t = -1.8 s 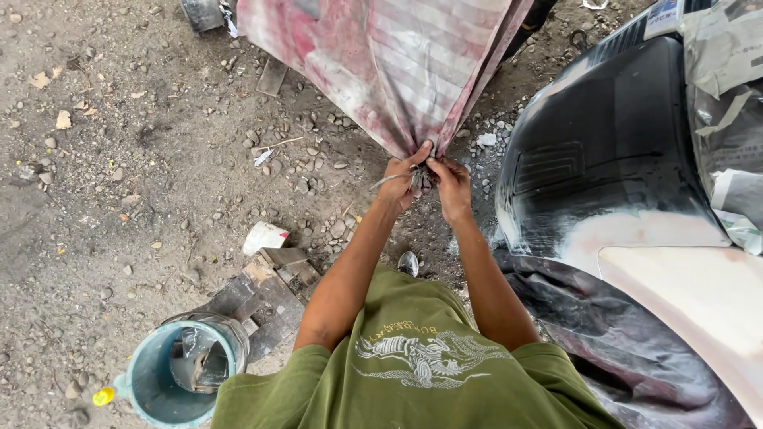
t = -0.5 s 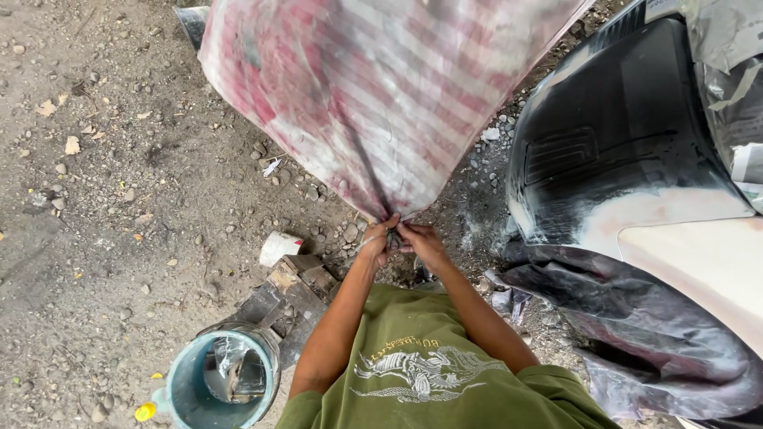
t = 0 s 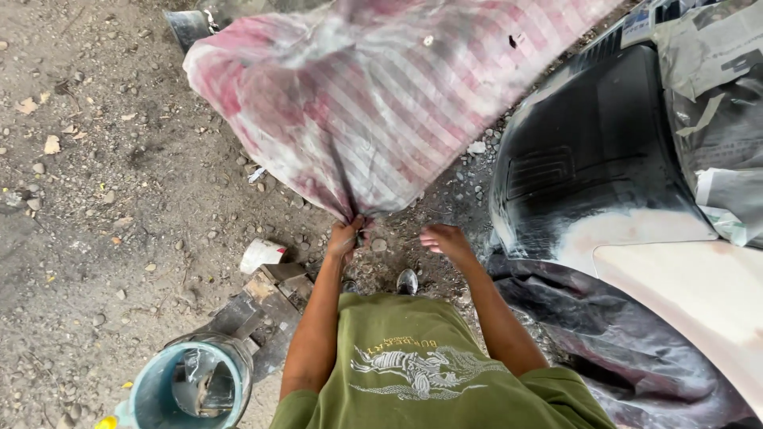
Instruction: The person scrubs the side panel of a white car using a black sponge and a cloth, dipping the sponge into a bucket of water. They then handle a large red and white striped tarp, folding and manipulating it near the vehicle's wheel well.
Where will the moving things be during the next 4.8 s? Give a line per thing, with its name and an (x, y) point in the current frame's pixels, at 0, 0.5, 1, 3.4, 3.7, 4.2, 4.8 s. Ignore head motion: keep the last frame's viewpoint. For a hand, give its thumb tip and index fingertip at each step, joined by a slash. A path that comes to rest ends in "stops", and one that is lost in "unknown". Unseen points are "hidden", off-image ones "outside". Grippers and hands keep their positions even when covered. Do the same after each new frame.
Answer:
red and white striped tarp: (364, 95) (374, 89) (360, 99) hidden (413, 92) (354, 75) (336, 89)
left hand: (362, 216)/(368, 221) (413, 218)/(417, 226) (417, 231)/(423, 237) unknown
right hand: (423, 229)/(421, 232) (438, 218)/(429, 221) (414, 218)/(428, 236) (485, 234)/(481, 235) (483, 238)/(479, 238) (434, 194)/(432, 214) (423, 184)/(439, 199)

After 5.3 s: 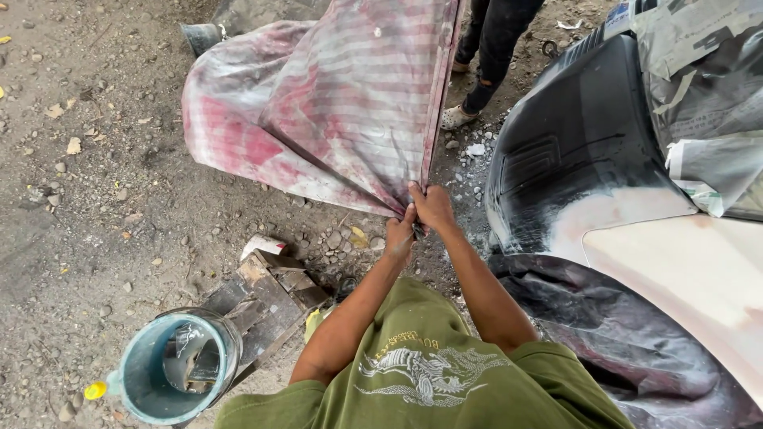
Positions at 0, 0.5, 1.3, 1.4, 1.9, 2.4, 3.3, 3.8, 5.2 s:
red and white striped tarp: (328, 101) (331, 109) (326, 101) (327, 101) (338, 93) (335, 95) (330, 103) (340, 91) (332, 101)
left hand: (412, 204)/(423, 220) (411, 209)/(420, 222) (405, 214)/(413, 224) (403, 215)/(410, 225) (404, 217)/(409, 227) (404, 220)/(409, 227) (403, 221)/(410, 232) (405, 224)/(411, 236) (396, 225)/(402, 230)
right hand: (409, 184)/(424, 203) (409, 188)/(420, 210) (405, 193)/(407, 213) (403, 196)/(407, 214) (406, 198)/(408, 221) (402, 200)/(408, 224) (404, 205)/(410, 230) (406, 207)/(411, 231) (397, 213)/(405, 234)

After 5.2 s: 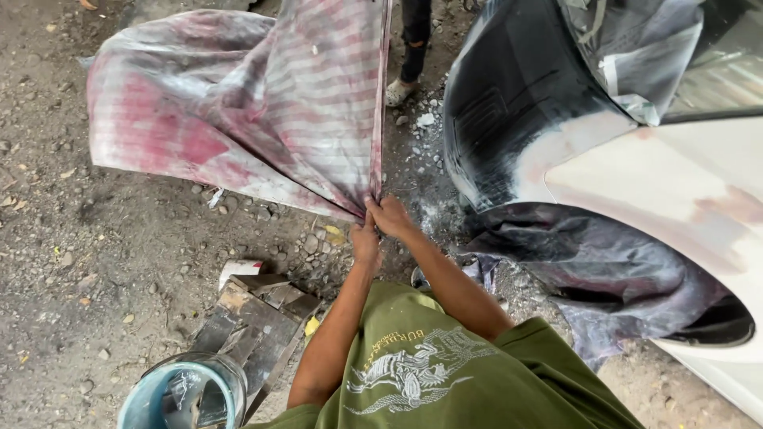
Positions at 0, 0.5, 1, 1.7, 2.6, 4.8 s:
red and white striped tarp: (262, 101) (246, 95) (244, 106) (276, 121) (364, 204) hidden
left hand: (368, 210)/(375, 213) (375, 215)/(382, 222) (376, 222)/(383, 226) (369, 221)/(376, 227) (397, 218)/(402, 218) unknown
right hand: (365, 197)/(379, 216) (371, 206)/(382, 224) (371, 215)/(376, 232) (358, 218)/(367, 230) (376, 237)/(373, 242) unknown

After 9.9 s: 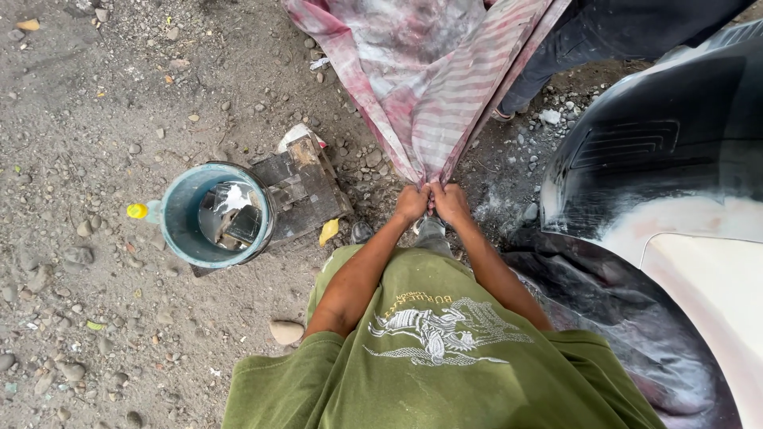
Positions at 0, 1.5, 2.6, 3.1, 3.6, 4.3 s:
red and white striped tarp: (423, 72) (427, 69) (425, 68) (429, 64) (424, 61) (424, 51)

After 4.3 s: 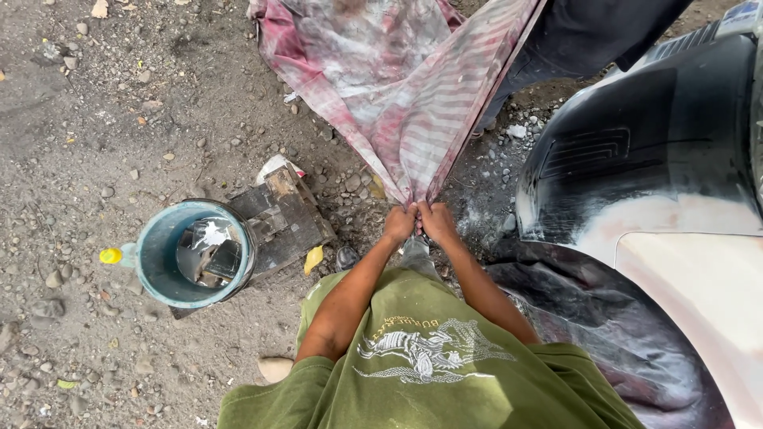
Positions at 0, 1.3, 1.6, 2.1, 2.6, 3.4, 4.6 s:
red and white striped tarp: (393, 81) (392, 78) (393, 79) (390, 81) (398, 84) (391, 88) (406, 112)
left hand: (416, 203)/(418, 222) (417, 197)/(421, 215) (418, 197)/(421, 215) (415, 201)/(419, 220) (420, 204)/(420, 219) (414, 225)/(418, 240) (424, 240)/(430, 258)
right hand: (419, 199)/(419, 220) (421, 194)/(421, 217) (421, 194)/(421, 218) (419, 197)/(418, 220) (424, 201)/(425, 221) (418, 220)/(417, 240) (429, 237)/(428, 259)

